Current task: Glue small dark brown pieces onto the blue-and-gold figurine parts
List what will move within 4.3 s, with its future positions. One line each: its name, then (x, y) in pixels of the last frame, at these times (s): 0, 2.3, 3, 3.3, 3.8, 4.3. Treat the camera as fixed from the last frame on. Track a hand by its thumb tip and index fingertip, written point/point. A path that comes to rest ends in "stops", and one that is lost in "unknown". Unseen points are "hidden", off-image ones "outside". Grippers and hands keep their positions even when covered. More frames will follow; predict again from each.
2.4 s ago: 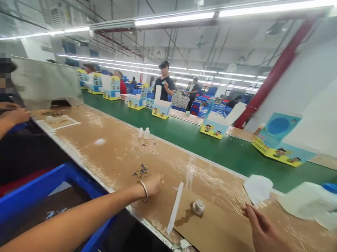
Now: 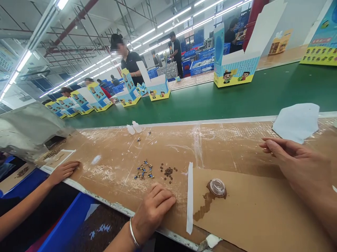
blue-and-gold figurine part: hidden hidden (138, 156) (142, 177) (152, 187) (158, 193)
left hand: (172, 203)/(178, 202) (145, 161)/(146, 158) (142, 154)/(142, 154) (140, 175)/(142, 174) (150, 187)/(150, 183) (158, 194)/(155, 191)

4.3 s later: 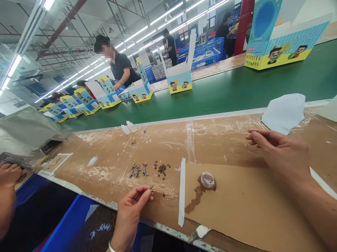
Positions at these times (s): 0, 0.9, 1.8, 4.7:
blue-and-gold figurine part: (152, 190) (160, 191) (146, 178) (145, 182)
left hand: (150, 191)/(149, 188) (158, 192)/(158, 191) (150, 182)/(152, 178) (150, 208)/(155, 196)

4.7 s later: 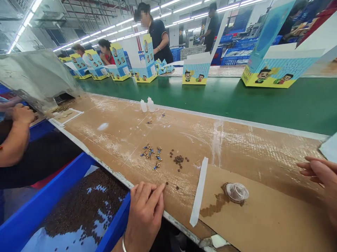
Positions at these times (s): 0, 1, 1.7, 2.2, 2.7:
left hand: (159, 193)/(168, 184) (170, 157)/(172, 158) (166, 199)/(174, 196) (161, 201)/(171, 194) (166, 203)/(174, 196)

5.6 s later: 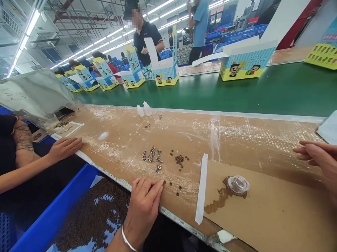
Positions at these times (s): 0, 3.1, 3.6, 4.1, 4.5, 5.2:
blue-and-gold figurine part: (158, 168) (158, 168) (159, 168) (179, 174) (240, 183) (253, 184)
left hand: (158, 188)/(165, 181) (155, 182)/(161, 175) (156, 169)/(159, 168) (176, 176)/(175, 173) (235, 184)/(235, 184) (249, 180)/(248, 183)

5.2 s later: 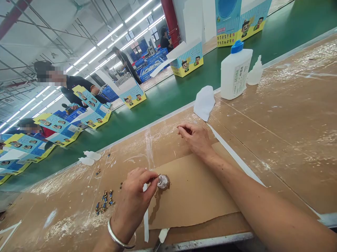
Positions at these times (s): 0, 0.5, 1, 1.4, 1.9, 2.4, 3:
blue-and-gold figurine part: (159, 180) (159, 180) (158, 181) (129, 206) (148, 189) (158, 176) (133, 192)
left hand: (157, 179)/(159, 180) (157, 181)/(159, 183) (155, 182)/(157, 184) (128, 206)/(128, 205) (146, 192)/(147, 192) (156, 177)/(158, 178) (131, 196)/(129, 194)

